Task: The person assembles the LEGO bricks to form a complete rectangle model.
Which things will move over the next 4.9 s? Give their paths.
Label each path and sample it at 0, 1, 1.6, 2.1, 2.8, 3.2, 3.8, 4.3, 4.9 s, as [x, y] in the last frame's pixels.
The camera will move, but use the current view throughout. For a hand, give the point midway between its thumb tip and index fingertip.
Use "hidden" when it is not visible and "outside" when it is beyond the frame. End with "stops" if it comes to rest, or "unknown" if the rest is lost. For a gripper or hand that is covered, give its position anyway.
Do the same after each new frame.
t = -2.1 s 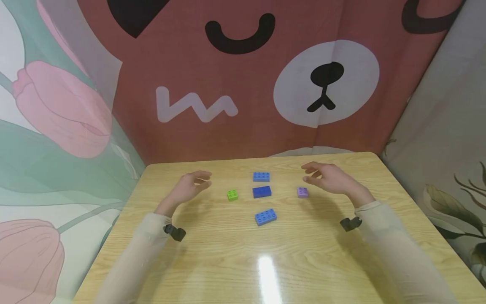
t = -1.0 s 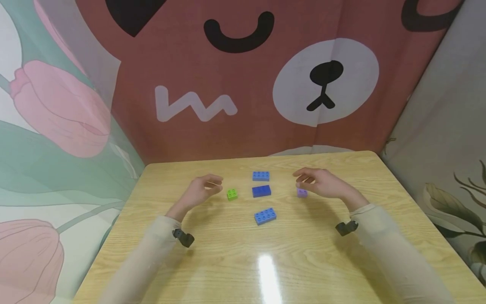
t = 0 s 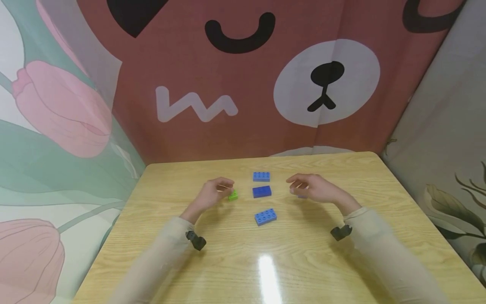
dark blue rectangular LEGO brick: [262, 192] [262, 192] [262, 192] [262, 192] [262, 192] [263, 193] [261, 196] [259, 199] [257, 202]
light blue rectangular LEGO brick: [266, 217] [266, 217] [266, 217] [266, 217] [266, 217] [266, 217] [268, 215] [272, 213] [277, 209]
left hand: [236, 187] [247, 192] [253, 193] [255, 192] [258, 191] [258, 193] [257, 196] [254, 200] [252, 202]
right hand: [291, 187] [283, 197] [279, 204] [275, 208] [274, 212] [273, 214] [275, 213] [280, 210] [286, 206]

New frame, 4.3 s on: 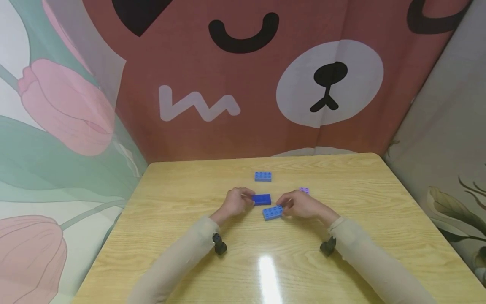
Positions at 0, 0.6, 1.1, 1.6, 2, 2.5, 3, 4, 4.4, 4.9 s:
light blue rectangular LEGO brick: [273, 213] [279, 209] [280, 204] stops
right hand: [282, 211] [287, 207] [289, 204] [289, 202] [289, 201] [288, 201] [288, 192] [280, 178] [278, 176] [274, 175]

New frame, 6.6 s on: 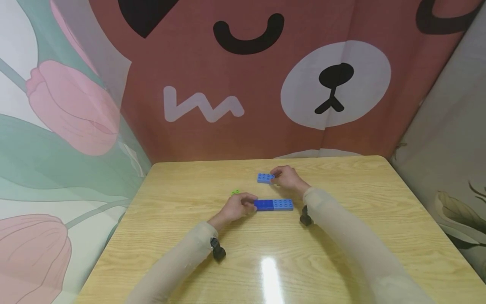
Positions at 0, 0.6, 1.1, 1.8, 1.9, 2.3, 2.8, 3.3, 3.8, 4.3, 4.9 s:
light blue rectangular LEGO brick: [266, 178] [267, 179] [269, 179] [272, 180] [272, 180] [273, 182] [274, 185] [276, 190] [276, 195] [275, 199] [274, 201]
right hand: [272, 178] [273, 179] [274, 178] [278, 180] [279, 179] [280, 181] [281, 185] [282, 190] [283, 196] [282, 199] [281, 200]

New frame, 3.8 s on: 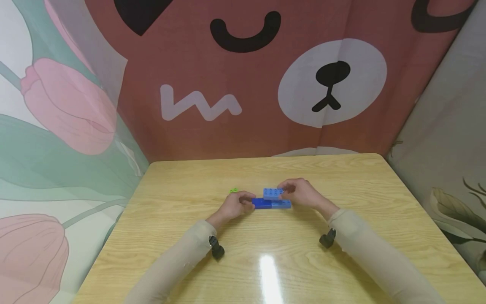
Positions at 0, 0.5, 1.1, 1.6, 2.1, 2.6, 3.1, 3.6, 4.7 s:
left hand: [257, 203] [257, 202] [257, 202] [257, 202] [259, 196] [267, 197] stops

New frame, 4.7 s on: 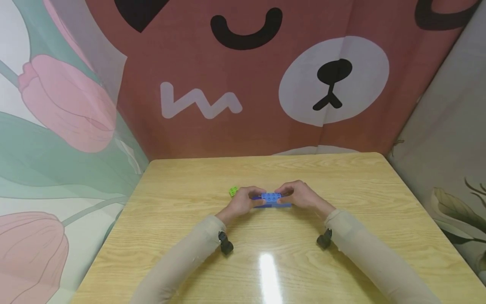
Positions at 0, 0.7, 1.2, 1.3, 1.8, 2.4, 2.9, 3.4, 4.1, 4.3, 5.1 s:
right hand: [278, 198] [278, 198] [279, 198] [279, 197] [284, 192] [292, 187] [302, 184] [308, 185] [305, 191] stops

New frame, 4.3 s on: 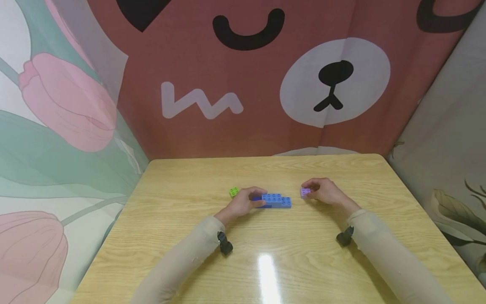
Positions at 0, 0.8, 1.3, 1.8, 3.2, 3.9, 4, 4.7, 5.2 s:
small purple square LEGO brick: [305, 193] [305, 192] [304, 193] [302, 191] [287, 197] stops
right hand: [306, 192] [307, 192] [306, 192] [304, 191] [287, 198] stops

